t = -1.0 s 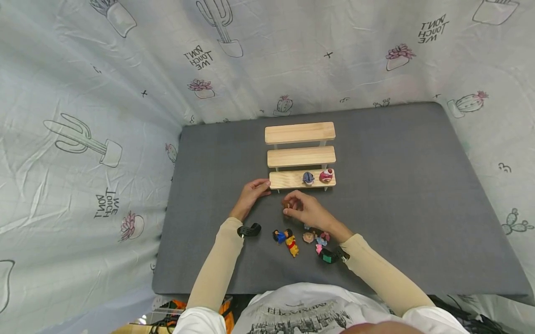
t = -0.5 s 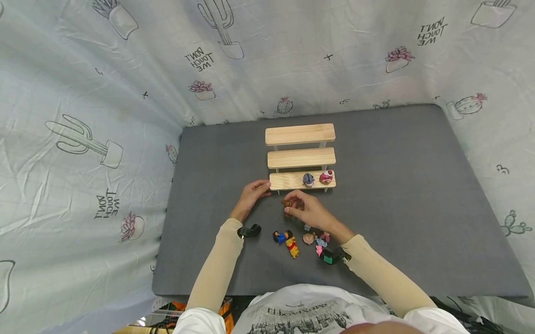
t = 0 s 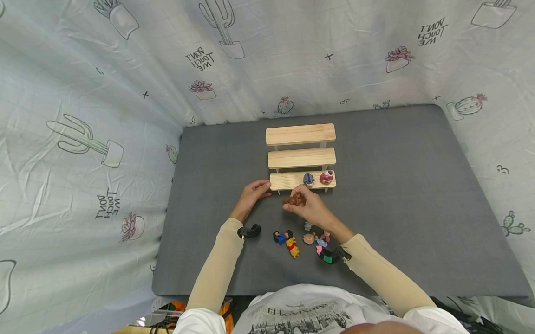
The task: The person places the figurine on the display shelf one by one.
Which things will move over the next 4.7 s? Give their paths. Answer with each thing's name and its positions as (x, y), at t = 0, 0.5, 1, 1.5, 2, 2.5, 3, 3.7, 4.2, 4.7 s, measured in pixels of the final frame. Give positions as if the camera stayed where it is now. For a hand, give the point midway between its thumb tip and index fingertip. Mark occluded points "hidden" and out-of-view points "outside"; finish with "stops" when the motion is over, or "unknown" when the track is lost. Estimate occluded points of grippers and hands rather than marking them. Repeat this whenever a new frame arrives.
brown figurine: (294, 199) (291, 200) (288, 194) (292, 180) stops
right hand: (285, 203) (283, 201) (285, 193) (291, 177) (289, 173) (288, 175) stops

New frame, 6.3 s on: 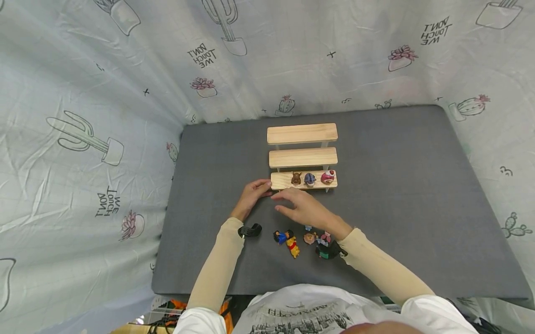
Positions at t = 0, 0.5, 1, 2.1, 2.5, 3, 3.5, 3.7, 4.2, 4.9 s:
black-haired figurine in dark blue: (283, 237) (283, 237) (283, 237) (282, 231) (282, 230) (282, 226) (282, 224) (281, 222) (280, 221) (283, 218)
right hand: (271, 205) (270, 221) (274, 236) (274, 234) (274, 232) (275, 229) (274, 228) (274, 226) (274, 225) (276, 217)

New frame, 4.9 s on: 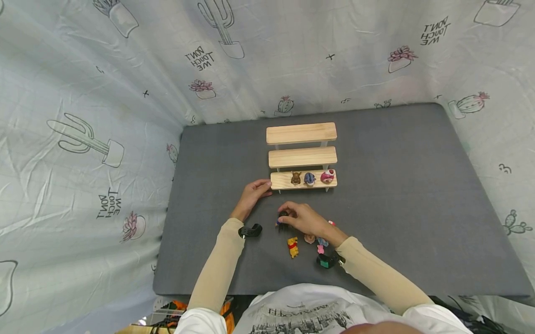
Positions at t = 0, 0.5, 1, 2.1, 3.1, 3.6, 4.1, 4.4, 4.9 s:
black-haired figurine in dark blue: (283, 218) (283, 218) (279, 207) (282, 183) (280, 174) stops
right hand: (276, 217) (275, 214) (275, 205) (277, 180) (276, 170) (275, 170) (274, 172) stops

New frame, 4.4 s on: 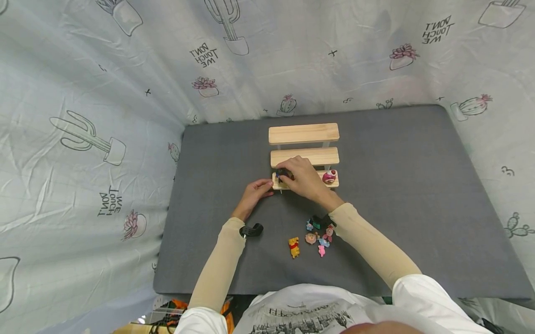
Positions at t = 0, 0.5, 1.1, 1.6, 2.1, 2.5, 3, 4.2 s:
right hand: (275, 172) (276, 174) (276, 175) (276, 175) (280, 173) (290, 174) (290, 174) (276, 174)

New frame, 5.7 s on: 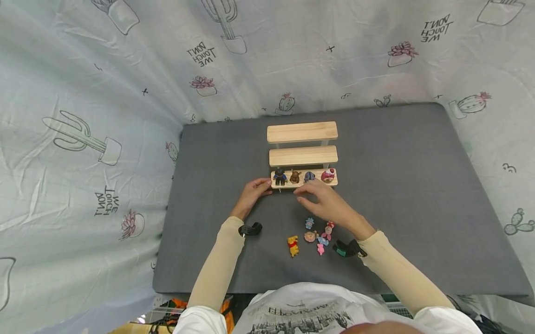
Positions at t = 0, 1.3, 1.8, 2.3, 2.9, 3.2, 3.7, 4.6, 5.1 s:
small light blue figurine: (309, 223) (309, 223) (309, 223) (311, 223) (310, 214) (310, 212) (310, 209) (314, 188) (320, 177)
right hand: (294, 199) (304, 217) (306, 221) (305, 225) (304, 218) (304, 214) (305, 211) (310, 190) (316, 177)

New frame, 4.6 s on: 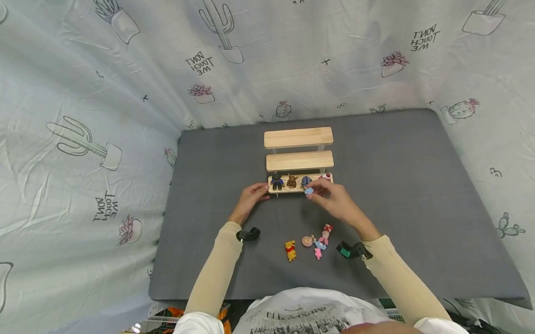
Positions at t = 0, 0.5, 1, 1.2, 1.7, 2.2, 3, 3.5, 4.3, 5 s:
small light blue figurine: (308, 191) (314, 179) (319, 168) (320, 166) (325, 156) (326, 152) (325, 155) stops
right hand: (305, 193) (311, 180) (317, 168) (317, 166) (323, 155) (324, 151) (323, 154) stops

